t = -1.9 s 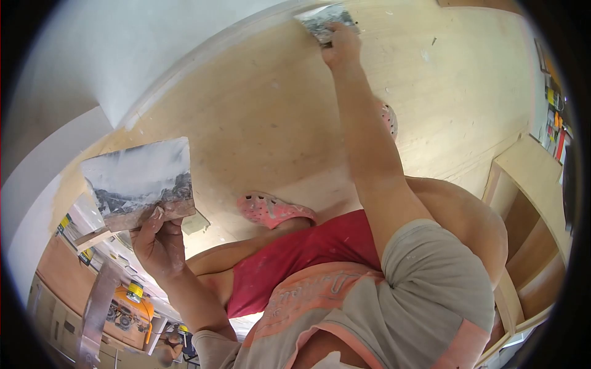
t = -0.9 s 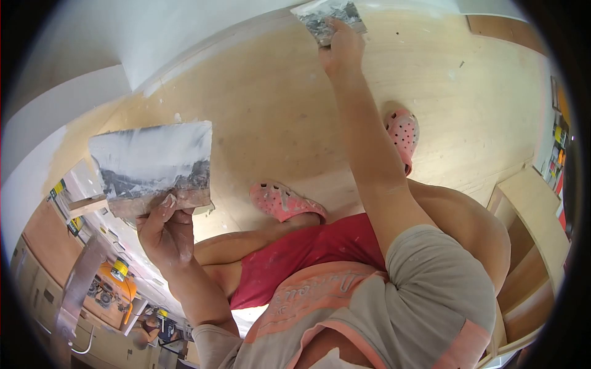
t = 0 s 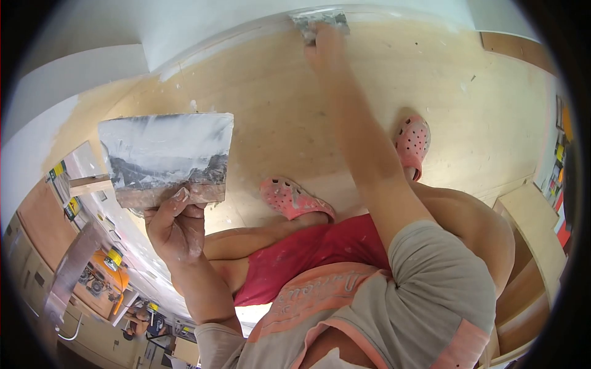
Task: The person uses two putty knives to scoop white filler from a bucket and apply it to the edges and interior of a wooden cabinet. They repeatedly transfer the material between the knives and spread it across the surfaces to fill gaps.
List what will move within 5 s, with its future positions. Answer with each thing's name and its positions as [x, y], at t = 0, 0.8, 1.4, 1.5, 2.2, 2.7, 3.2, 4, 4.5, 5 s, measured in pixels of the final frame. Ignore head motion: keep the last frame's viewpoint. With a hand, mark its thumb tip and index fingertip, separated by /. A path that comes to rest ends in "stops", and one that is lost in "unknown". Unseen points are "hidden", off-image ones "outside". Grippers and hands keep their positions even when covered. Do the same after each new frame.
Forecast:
wide putty knife with wooden grip: [167, 160] [207, 123] [216, 120] [206, 123] [158, 140] [150, 151] [119, 168] [139, 153] [141, 158] [134, 163]
smaller metal putty knife: [320, 25] [468, 52] [451, 34] [428, 29] [236, 53] [210, 89] [283, 52] [293, 43] [272, 36] [255, 40]
left hand: [178, 199]/[164, 164] [200, 165]/[197, 113] [212, 157]/[207, 108] [203, 161]/[197, 113] [156, 172]/[155, 154] [164, 175]/[159, 164] [133, 189]/[115, 182] [152, 176]/[136, 165] [152, 181]/[140, 173] [149, 184]/[137, 177]
right hand: [310, 37]/[311, 28] [458, 54]/[460, 52] [445, 34]/[447, 32] [421, 31]/[424, 27] [235, 71]/[226, 59] [239, 91]/[203, 84] [283, 63]/[281, 48] [295, 37]/[295, 27] [276, 36]/[271, 27] [258, 39]/[256, 33]

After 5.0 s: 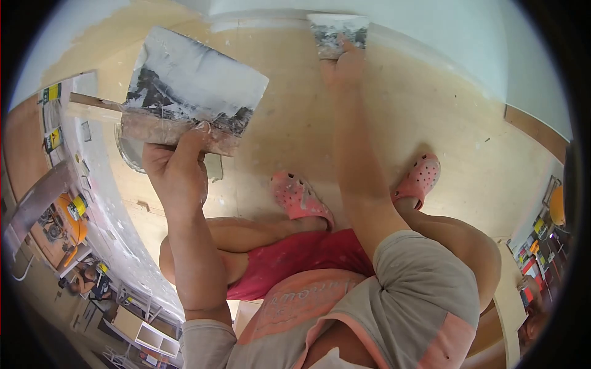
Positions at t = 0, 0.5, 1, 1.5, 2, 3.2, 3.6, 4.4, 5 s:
wide putty knife with wooden grip: [192, 92] [188, 93] [205, 79] [129, 113] [172, 152] [170, 247] [222, 240] [185, 238] [220, 127]
smaller metal putty knife: [339, 35] [315, 27] [290, 64] [258, 95] [311, 33] [282, 36] [235, 54] [171, 75] [85, 128]
left hand: [200, 126]/[187, 111] [193, 122]/[189, 107] [199, 106]/[195, 85] [138, 154]/[130, 134] [168, 176]/[164, 156] [239, 298]/[248, 279] [274, 279]/[277, 254] [195, 244]/[195, 239] [210, 133]/[210, 116]
right hand: [343, 36]/[342, 29] [322, 30]/[320, 23] [297, 74]/[275, 60] [274, 99]/[260, 92] [308, 38]/[311, 31] [286, 35]/[284, 28] [244, 51]/[246, 39] [174, 73]/[167, 64] [83, 134]/[88, 115]

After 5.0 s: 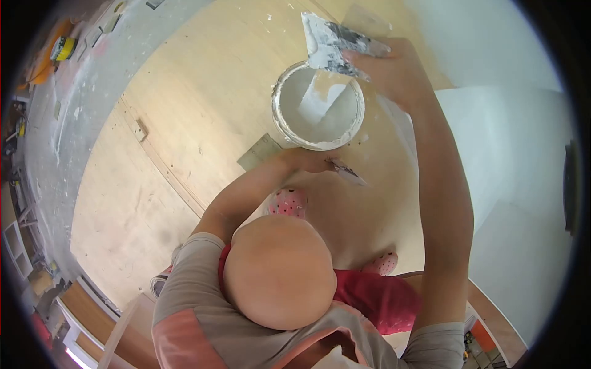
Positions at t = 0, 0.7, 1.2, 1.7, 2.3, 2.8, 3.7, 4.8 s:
wide putty knife with wooden grip: [345, 172] [219, 74] [256, 27] [263, 36] [347, 119] [333, 175] [313, 159] [322, 129]
smaller metal putty knife: [340, 46] outside hidden [346, 74] [411, 154] [407, 141] [392, 123] [388, 113]
left hand: [333, 167]/[342, 155] [222, 98]/[224, 82] [256, 46]/[251, 29] [271, 67]/[273, 57] [341, 137]/[345, 134] [324, 186]/[332, 175] [306, 174]/[312, 160] [308, 139]/[319, 126]
right hand: [347, 54]/[352, 47] outside unknown

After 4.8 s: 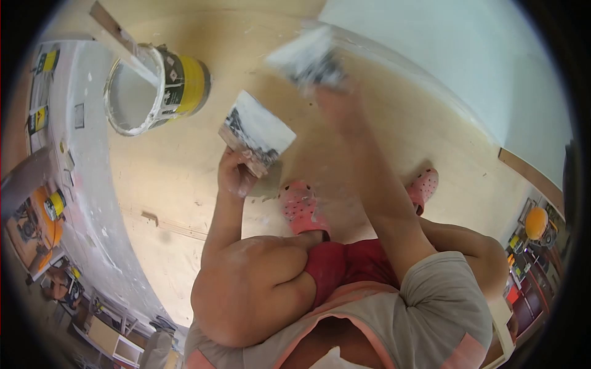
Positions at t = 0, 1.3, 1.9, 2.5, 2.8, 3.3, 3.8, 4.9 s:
wide putty knife with wooden grip: [256, 134] [232, 164] [263, 97] [516, 93] [514, 148] [403, 92] [343, 101] [349, 105]
smaller metal putty knife: [307, 62] [315, 38] [322, 96] [511, 175] [525, 199] [490, 157] [494, 150] [488, 151]
left hand: [249, 156]/[252, 132] [229, 186]/[228, 154] [256, 120]/[257, 92] [497, 130]/[504, 113] [496, 164]/[508, 161] [399, 112]/[394, 107] [338, 122]/[338, 114] [345, 128]/[344, 120]
right hand: [310, 95]/[303, 84] [307, 44]/[318, 34] [341, 116]/[317, 99] [521, 186]/[519, 158] [526, 204]/[529, 189] [493, 163]/[492, 160] [500, 155]/[499, 150] [496, 155]/[496, 152]

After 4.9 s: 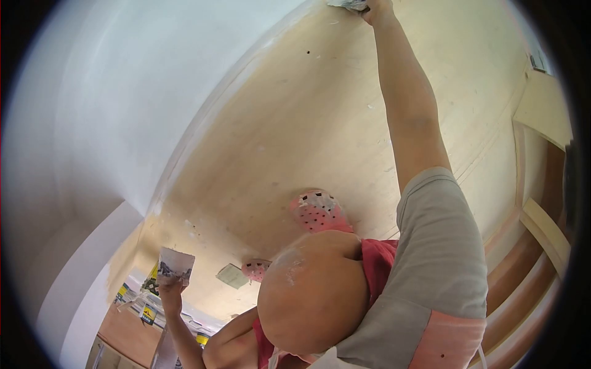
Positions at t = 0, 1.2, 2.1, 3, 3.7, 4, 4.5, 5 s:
wide putty knife with wooden grip: [175, 268] [178, 270] [188, 288] [183, 282] [206, 305] [194, 249] [175, 255] [178, 243]
smaller metal putty knife: [349, 5] [355, 15] [248, 94] [345, 13] [213, 127] [210, 240] [351, 31] [316, 27]
left hand: [181, 281]/[180, 274] [184, 285]/[182, 275] [194, 300]/[195, 294] [191, 294]/[190, 287] [214, 313]/[211, 306] [202, 266]/[195, 249] [183, 275]/[180, 262] [182, 259]/[179, 246]
right hand: outside [349, 12]/[351, 9] [246, 104]/[248, 94] [337, 18]/[341, 15] [211, 143]/[212, 133] [222, 232]/[206, 245] [344, 40]/[344, 31] [308, 29]/[308, 28]

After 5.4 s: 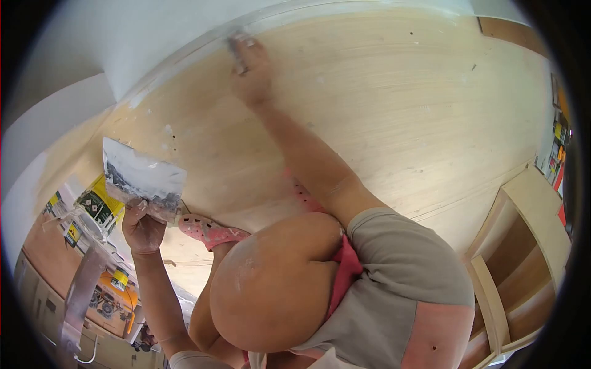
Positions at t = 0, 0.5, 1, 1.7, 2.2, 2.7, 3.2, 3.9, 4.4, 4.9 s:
wide putty knife with wooden grip: [143, 181] [127, 120] [41, 175] [129, 199] [131, 206] [135, 206] [138, 194] [142, 211] [142, 217] [140, 216]
smaller metal putty knife: [237, 49] [219, 56] hidden [258, 38] [221, 60] [187, 80] [248, 43] [200, 59] [130, 114] [139, 116]
left hand: [140, 198]/[144, 184] [143, 147]/[142, 136] [51, 193]/[28, 174] [138, 214]/[133, 202] [140, 220]/[135, 208] [142, 221]/[138, 209] [143, 210]/[141, 198] [148, 224]/[144, 210] [147, 230]/[144, 217] [146, 229]/[142, 218]
right hand: [239, 57]/[244, 36] [228, 70]/[219, 54] unknown

